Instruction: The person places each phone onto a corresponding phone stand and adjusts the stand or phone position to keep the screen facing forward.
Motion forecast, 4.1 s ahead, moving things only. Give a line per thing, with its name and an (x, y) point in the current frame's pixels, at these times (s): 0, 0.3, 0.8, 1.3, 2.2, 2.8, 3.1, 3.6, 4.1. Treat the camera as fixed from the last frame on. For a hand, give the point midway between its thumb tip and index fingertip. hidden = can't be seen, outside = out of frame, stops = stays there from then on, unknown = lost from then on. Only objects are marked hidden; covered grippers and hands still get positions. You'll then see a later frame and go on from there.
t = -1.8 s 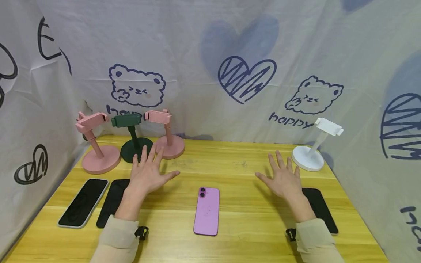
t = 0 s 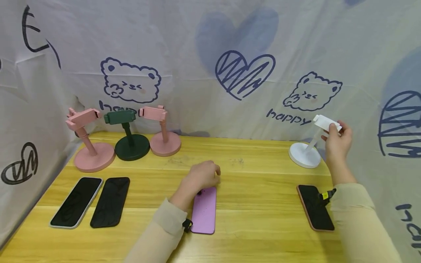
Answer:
white phone stand: (314, 142) (314, 141) (310, 142) (286, 139) (268, 137) stops
left hand: (219, 176) (214, 188) (213, 189) (213, 189) (235, 159) (266, 115) (271, 117) stops
right hand: (328, 123) (324, 123) (321, 124) (299, 120) (279, 119) (275, 131) (264, 144) (260, 150) (260, 150)

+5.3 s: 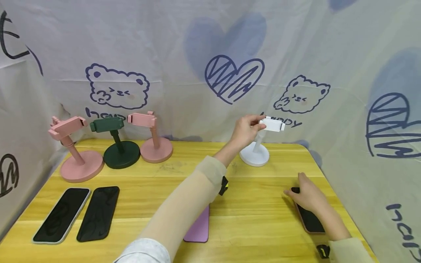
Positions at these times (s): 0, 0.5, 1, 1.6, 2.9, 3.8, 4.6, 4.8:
black-screen phone in a coral pink case: (309, 214) (309, 211) (306, 208) (284, 181) (233, 156) (226, 158) (233, 155) (236, 151)
left hand: (261, 122) (261, 122) (261, 121) (260, 121) (223, 146) (216, 146) (220, 149) (221, 152)
right hand: (287, 179) (295, 195) (294, 191) (274, 170) (227, 152) (230, 150) (236, 152) (239, 150)

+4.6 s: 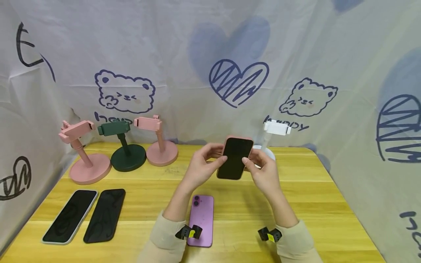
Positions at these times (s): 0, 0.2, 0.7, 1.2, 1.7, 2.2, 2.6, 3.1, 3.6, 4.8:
black-screen phone in a coral pink case: (235, 158) (239, 153) (239, 154) (242, 152) (260, 135) (290, 111) (296, 100) (289, 105) (288, 106) (285, 107)
left hand: (224, 152) (226, 155) (225, 153) (226, 150) (231, 137) (245, 119) (256, 120) (262, 124) (262, 124) (259, 124)
right hand: (240, 155) (244, 153) (237, 156) (241, 153) (258, 139) (284, 117) (292, 105) (287, 107) (283, 109) (282, 111)

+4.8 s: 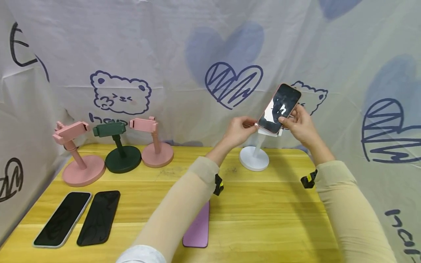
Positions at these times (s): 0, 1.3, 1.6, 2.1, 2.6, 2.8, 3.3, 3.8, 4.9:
white phone stand: (259, 145) (260, 146) (260, 145) (260, 146) (259, 146) (259, 146) (256, 154) stops
black-screen phone in a coral pink case: (280, 109) (273, 111) (273, 111) (273, 114) (274, 115) (272, 117) (269, 127) stops
right hand: (277, 113) (280, 98) (279, 101) (279, 104) (279, 106) (277, 108) (277, 116) (277, 119) (277, 120)

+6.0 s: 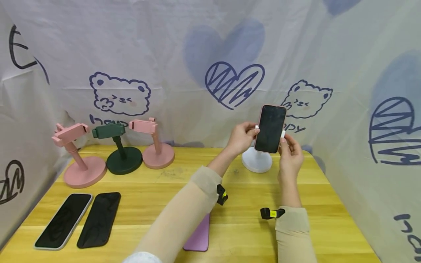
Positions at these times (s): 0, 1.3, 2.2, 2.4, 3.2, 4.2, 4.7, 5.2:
white phone stand: (258, 156) (270, 162) stops
pink phone stand: (156, 142) (156, 142) (155, 141) (156, 141) (196, 146) (228, 150) stops
left hand: (254, 127) (181, 129) (155, 126) (157, 126) (195, 132) (227, 134) stops
right hand: (278, 136) (278, 135) (278, 134) (278, 134) (278, 135) (279, 134) (275, 129) (243, 134)

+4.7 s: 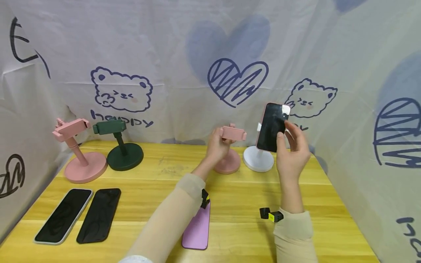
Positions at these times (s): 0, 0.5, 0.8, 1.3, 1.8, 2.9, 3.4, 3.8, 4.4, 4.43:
left hand: (229, 133) (230, 133) (230, 134) (218, 131) (222, 126) (221, 127) (207, 138) (204, 162) (207, 200) (206, 201)
right hand: (278, 128) (245, 133) (241, 133) stops

